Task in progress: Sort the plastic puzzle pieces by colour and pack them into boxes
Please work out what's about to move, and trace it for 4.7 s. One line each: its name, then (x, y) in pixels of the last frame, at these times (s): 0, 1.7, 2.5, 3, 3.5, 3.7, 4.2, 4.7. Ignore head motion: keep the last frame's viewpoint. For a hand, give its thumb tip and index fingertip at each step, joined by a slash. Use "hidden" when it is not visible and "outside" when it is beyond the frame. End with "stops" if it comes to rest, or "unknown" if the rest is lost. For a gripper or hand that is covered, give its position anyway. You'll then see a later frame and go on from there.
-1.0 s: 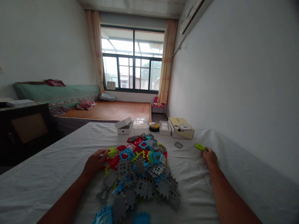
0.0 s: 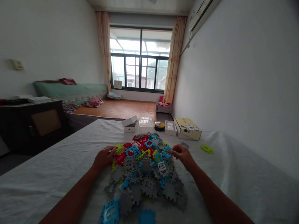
blue open-frame puzzle piece: (167, 151) hidden (232, 168) stops
grey open-frame puzzle piece: hidden hidden (177, 147) (187, 145) (183, 145) stops
left hand: (116, 148)/(117, 149) (117, 149)/(118, 150) (116, 149)/(118, 150) (117, 150)/(118, 151) (117, 150)/(119, 151) (118, 150)/(119, 151) (116, 148)/(118, 150) (128, 173)/(132, 155)

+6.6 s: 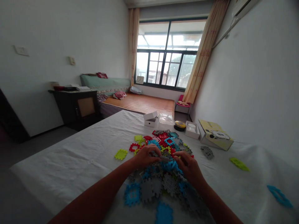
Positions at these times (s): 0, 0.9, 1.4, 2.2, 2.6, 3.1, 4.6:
pile of mixed puzzle pieces: (164, 172) (164, 172) (164, 172) (164, 172) (164, 172) (163, 164) (160, 158)
grey puzzle piece: (165, 158) (210, 151) (208, 152) (208, 152) hidden hidden hidden
grey puzzle piece: hidden hidden hidden (166, 158) (210, 152) stops
left hand: (162, 161)/(161, 158) (152, 146)/(154, 147) (152, 162)/(155, 151) (162, 160)/(164, 155) (153, 149)/(156, 149) outside (133, 178)/(137, 151)
right hand: (175, 158)/(173, 157) (219, 155)/(219, 155) (208, 154)/(207, 150) (174, 160)/(171, 155) (217, 151)/(219, 153) (201, 217)/(185, 171) (177, 163)/(175, 151)

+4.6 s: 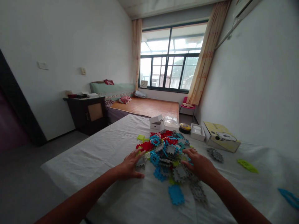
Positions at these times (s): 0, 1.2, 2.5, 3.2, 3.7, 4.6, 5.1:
pile of mixed puzzle pieces: (167, 159) (169, 152) (171, 157) stops
grey puzzle piece: hidden (184, 161) (217, 154) (217, 155) (217, 155) hidden hidden
grey puzzle piece: hidden hidden hidden hidden (176, 148) (215, 152) (218, 154)
left hand: (142, 176)/(145, 152) (180, 178)/(181, 170) (168, 147)/(174, 146) (157, 150)/(156, 148) (174, 152)/(175, 146) (172, 157)/(172, 153) (173, 149)/(175, 147)
right hand: (183, 163)/(181, 152) (186, 165)/(186, 158) (224, 144)/(221, 147) (192, 150)/(190, 149) (180, 149)/(177, 146) (222, 153)/(220, 147) (181, 150)/(178, 146)

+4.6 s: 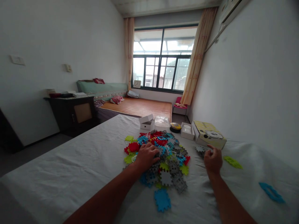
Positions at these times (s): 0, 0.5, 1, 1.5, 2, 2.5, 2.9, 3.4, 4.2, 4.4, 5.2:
grey puzzle piece: hidden (162, 150) (187, 150) (203, 151) (201, 151) (201, 151) (201, 151) hidden hidden hidden hidden
grey puzzle piece: hidden hidden hidden hidden hidden hidden (160, 152) (203, 149) (204, 152) stops
left hand: (160, 159)/(159, 154) (160, 150)/(162, 149) (153, 144)/(157, 142) (149, 142)/(154, 139) (139, 140)/(145, 139) (144, 141)/(146, 139) (157, 149)/(157, 148) (154, 144)/(156, 143) (150, 149)/(149, 150) (154, 166)/(153, 163) (154, 152)/(155, 150)
right hand: (209, 151)/(208, 145) (168, 152)/(166, 147) unknown

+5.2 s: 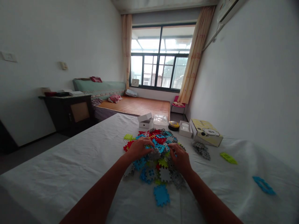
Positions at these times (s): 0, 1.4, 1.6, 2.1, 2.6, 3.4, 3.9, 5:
grey puzzle piece: hidden (152, 155) (153, 154) (169, 143) (206, 150) (202, 149) (202, 149) hidden
grey puzzle piece: hidden hidden hidden hidden hidden hidden (162, 146) (203, 149)
left hand: (153, 150)/(155, 148) (154, 153)/(155, 149) (151, 155)/(153, 151) (155, 147)/(156, 145) (152, 145)/(154, 145) (156, 155)/(157, 154) (157, 145)/(157, 144) (167, 183)/(168, 172)
right hand: (171, 149)/(168, 147) (203, 147)/(201, 143) (189, 146)/(187, 142) (175, 145)/(174, 143) (212, 149)/(211, 151) (181, 151)/(175, 146) (166, 148)/(165, 145) (185, 146)/(184, 148)

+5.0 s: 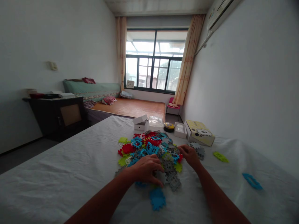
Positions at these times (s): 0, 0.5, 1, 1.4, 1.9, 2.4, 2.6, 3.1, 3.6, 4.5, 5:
solid grey puzzle piece: (161, 177) (160, 157) (183, 151) (198, 148) (194, 149) (194, 149) (194, 149) (194, 149) hidden hidden hidden
grey puzzle piece: hidden hidden hidden hidden hidden hidden hidden (155, 149) (173, 148) (193, 148) (193, 148)
left hand: (163, 186)/(164, 175) (158, 155)/(158, 158) (155, 150)/(156, 147) (146, 141)/(147, 139) (130, 145)/(131, 146) (140, 157)/(139, 151) (137, 153)/(137, 150) (153, 153)/(154, 155) (152, 155)/(156, 156) (149, 153)/(154, 154) (147, 150)/(151, 151)
right hand: (180, 147)/(179, 149) (170, 149)/(167, 151) unknown

